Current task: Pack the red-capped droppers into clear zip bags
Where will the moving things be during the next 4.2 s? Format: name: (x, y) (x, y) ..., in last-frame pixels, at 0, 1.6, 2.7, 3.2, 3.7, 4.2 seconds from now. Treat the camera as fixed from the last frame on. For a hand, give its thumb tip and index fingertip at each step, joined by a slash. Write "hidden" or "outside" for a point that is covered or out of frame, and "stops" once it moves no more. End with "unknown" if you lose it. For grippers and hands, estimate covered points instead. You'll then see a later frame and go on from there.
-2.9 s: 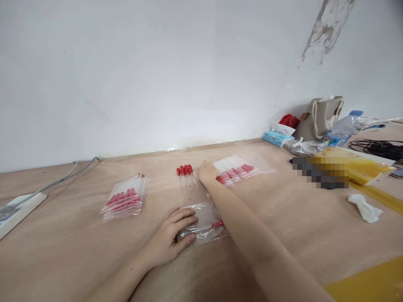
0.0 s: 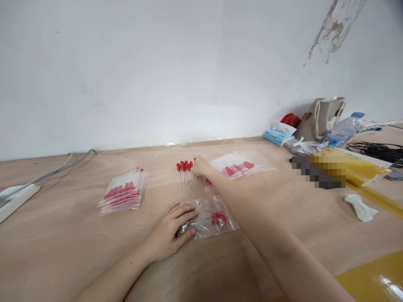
red-capped dropper: hidden hidden (198, 164) (246, 185) (237, 190) (210, 205)

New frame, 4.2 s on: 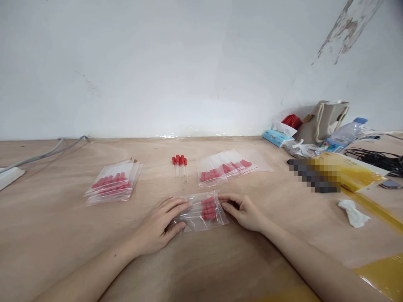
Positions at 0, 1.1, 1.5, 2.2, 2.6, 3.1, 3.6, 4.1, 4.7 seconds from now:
clear zip bag: (199, 212) (201, 211) (200, 210) (200, 211) (201, 211) (201, 212) (204, 217) (235, 211) (239, 164)
red-capped dropper: hidden (197, 159) (253, 185) (239, 190) (237, 194) (220, 203) (209, 212) hidden hidden
right hand: (223, 204)/(212, 200) (194, 157)/(194, 156) (254, 185)/(261, 178) (236, 190)/(244, 185) (235, 194)/(241, 187) (225, 204)/(224, 197) (222, 203)/(225, 205) (252, 196)/(257, 198) (254, 154)/(263, 163)

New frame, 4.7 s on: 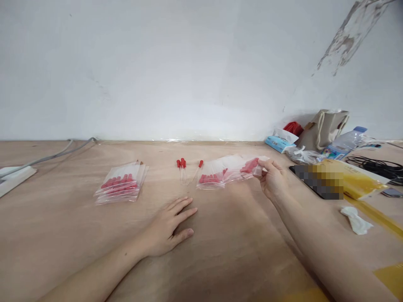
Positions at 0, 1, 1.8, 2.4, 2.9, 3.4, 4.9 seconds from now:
clear zip bag: (242, 168) (231, 163) stops
clear zip bag: hidden (267, 160) (192, 206) (194, 209) (196, 210) (195, 211) (203, 213)
red-capped dropper: (199, 169) (199, 169) (199, 169) (197, 170) (225, 162) (235, 185) (206, 216)
left hand: (190, 230)/(198, 209) (190, 231)/(198, 210) (186, 217)/(193, 203) (187, 221)/(194, 209) (186, 220)/(195, 209) (187, 220)/(196, 210) (187, 225)/(197, 212)
right hand: (258, 159)/(267, 167) (269, 165)/(273, 167) (217, 183)/(210, 178) (199, 162)/(205, 158) (222, 161)/(224, 154) (234, 180)/(240, 177) (219, 186)/(219, 189)

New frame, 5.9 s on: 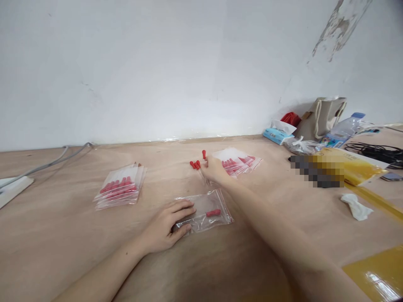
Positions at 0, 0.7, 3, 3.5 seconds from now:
red-capped dropper: (205, 160) (237, 184) (206, 212) (206, 212)
red-capped dropper: (200, 169) (200, 169) (203, 167) (243, 184)
right hand: (204, 166)/(204, 164) (238, 182)/(240, 178) (202, 166)/(205, 161) (239, 182)/(249, 172)

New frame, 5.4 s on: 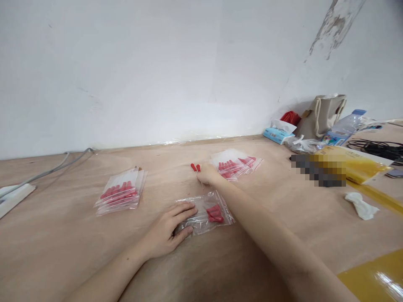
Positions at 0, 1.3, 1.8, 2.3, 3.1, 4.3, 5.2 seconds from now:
clear zip bag: (205, 213) (204, 213) (206, 214) (205, 212) (204, 213) (197, 210) (193, 195)
red-capped dropper: (200, 173) (208, 205) (207, 204) (207, 204) hidden hidden hidden
red-capped dropper: (195, 171) (195, 171) (202, 169) (224, 167) (216, 199) hidden hidden
left hand: (191, 227)/(200, 210) (190, 226)/(196, 202) (190, 227)/(199, 208) (190, 228)/(199, 208) (190, 226)/(197, 201) (172, 203)/(184, 193) (192, 217)/(198, 203)
right hand: (198, 175)/(197, 171) (222, 201)/(216, 200) (200, 170)/(204, 165) (223, 164)/(229, 154) (220, 199)/(219, 200) (229, 201)/(224, 196) (217, 206)/(207, 203)

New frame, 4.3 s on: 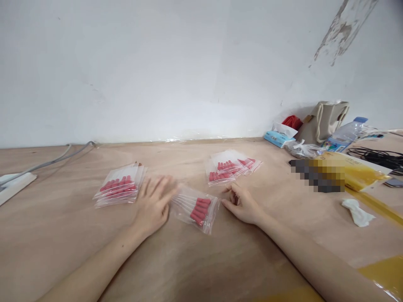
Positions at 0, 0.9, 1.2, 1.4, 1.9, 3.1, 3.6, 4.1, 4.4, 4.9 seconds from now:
clear zip bag: (194, 208) (191, 193) (189, 181) (191, 181) (189, 181) (187, 182) (172, 177) (159, 177) stops
zip bag of red-capped droppers: (118, 180) (118, 180) (118, 180) (118, 180) (118, 180) (118, 180) (118, 180) (122, 177) (124, 177) (186, 175)
left hand: (170, 200)/(183, 190) (189, 214)/(196, 201) (179, 200)/(185, 195) (177, 199)/(183, 197) (178, 198)/(181, 198) (176, 200)/(179, 201) (175, 193)/(180, 187) (134, 188)/(131, 174) (128, 177)/(127, 176) (187, 184)/(194, 179)
right hand: (226, 201)/(222, 195) (214, 205)/(204, 201) (206, 192)/(202, 193) (207, 191)/(204, 192) (205, 191)/(202, 192) (206, 188)/(205, 190) (203, 191)/(200, 187) (208, 188)/(204, 186) (208, 187)/(204, 186) (206, 189)/(203, 180)

